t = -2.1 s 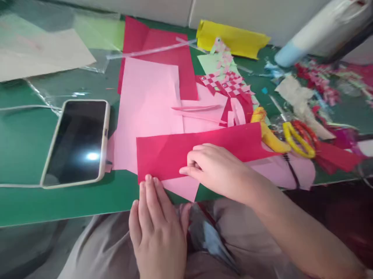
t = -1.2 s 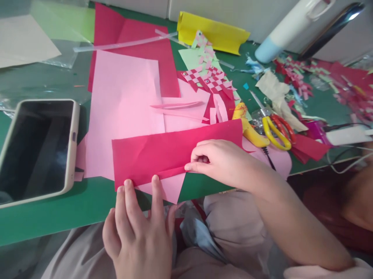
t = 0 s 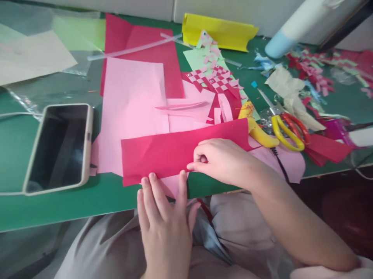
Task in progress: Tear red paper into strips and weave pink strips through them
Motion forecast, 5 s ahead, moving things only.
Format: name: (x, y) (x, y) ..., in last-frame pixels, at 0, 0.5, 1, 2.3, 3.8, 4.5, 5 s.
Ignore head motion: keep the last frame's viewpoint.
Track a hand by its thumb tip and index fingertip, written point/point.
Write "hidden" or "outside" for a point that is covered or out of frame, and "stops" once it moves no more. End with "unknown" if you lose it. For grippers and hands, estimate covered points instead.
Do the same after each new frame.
long folded red paper sheet: (186, 151) (184, 153) (183, 153) (177, 154) (183, 155) stops
left hand: (192, 201)/(183, 173) (175, 203)/(144, 180) (188, 201)/(171, 175) (196, 200)/(185, 173) (169, 204)/(151, 182) (196, 199)/(185, 176) (205, 196)/(191, 174)
right hand: (189, 164)/(204, 168) (189, 164)/(203, 169) (186, 166)/(199, 171) (202, 166)/(215, 170) (202, 167)/(220, 173) (202, 168)/(217, 172) (202, 167)/(217, 171)

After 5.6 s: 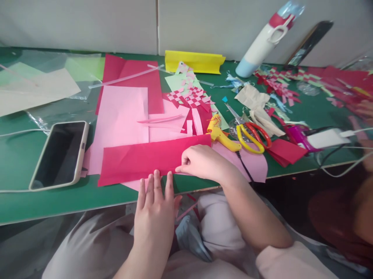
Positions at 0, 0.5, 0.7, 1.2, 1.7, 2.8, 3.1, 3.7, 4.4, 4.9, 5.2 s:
left hand: (176, 194)/(169, 173) (179, 193)/(171, 174) (184, 192)/(172, 172) (183, 195)/(177, 173) (185, 193)/(190, 171) (194, 193)/(189, 169) (194, 193)/(189, 169) (193, 193)/(185, 167) (192, 193)/(185, 167) (191, 192)/(191, 167) (192, 193)/(197, 169)
right hand: (177, 170)/(189, 172) (194, 165)/(205, 169) (194, 165)/(205, 169) (194, 166)/(206, 169) (194, 166)/(206, 168) (206, 166)/(214, 170) stops

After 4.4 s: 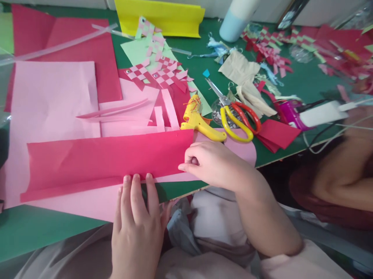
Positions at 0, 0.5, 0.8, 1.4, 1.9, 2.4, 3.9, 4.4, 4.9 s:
left hand: (168, 201)/(152, 174) (166, 201)/(161, 173) (168, 201)/(169, 174) (143, 207)/(109, 182) (93, 211)/(48, 192) (129, 204)/(102, 181) (183, 200)/(181, 171) (185, 197)/(190, 170) (186, 196)/(193, 170)
right hand: (182, 164)/(195, 169) (182, 165)/(195, 168) (182, 164)/(195, 169) (181, 164)/(194, 169) (184, 163)/(195, 171) (181, 163)/(193, 170) (192, 165)/(203, 169) (210, 178)/(206, 177) (212, 185)/(194, 172)

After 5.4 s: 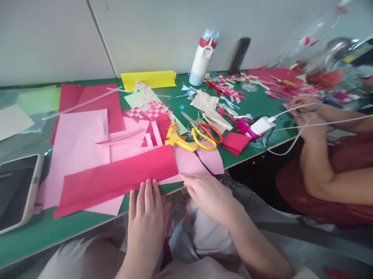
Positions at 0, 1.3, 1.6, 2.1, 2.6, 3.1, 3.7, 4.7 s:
long folded red paper sheet: (122, 177) (119, 187) stops
left hand: (166, 202)/(157, 180) (157, 211)/(156, 186) (158, 210)/(158, 186) (160, 203)/(167, 180) (160, 204)/(164, 182) (158, 206)/(156, 186) (137, 220)/(133, 197) (137, 220)/(133, 197)
right hand: (190, 183)/(179, 176) (183, 204)/(175, 178) (187, 201)/(178, 175) (191, 204)/(178, 177) (188, 203)/(177, 177) (187, 202)/(178, 176) (185, 205)/(177, 177) (171, 208)/(159, 185)

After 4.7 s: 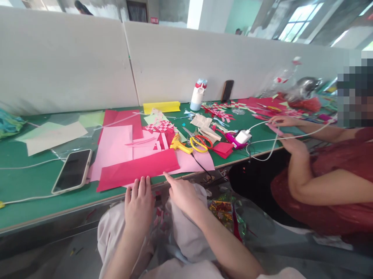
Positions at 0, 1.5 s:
right hand: (173, 187)/(166, 172) (187, 180)/(182, 171)

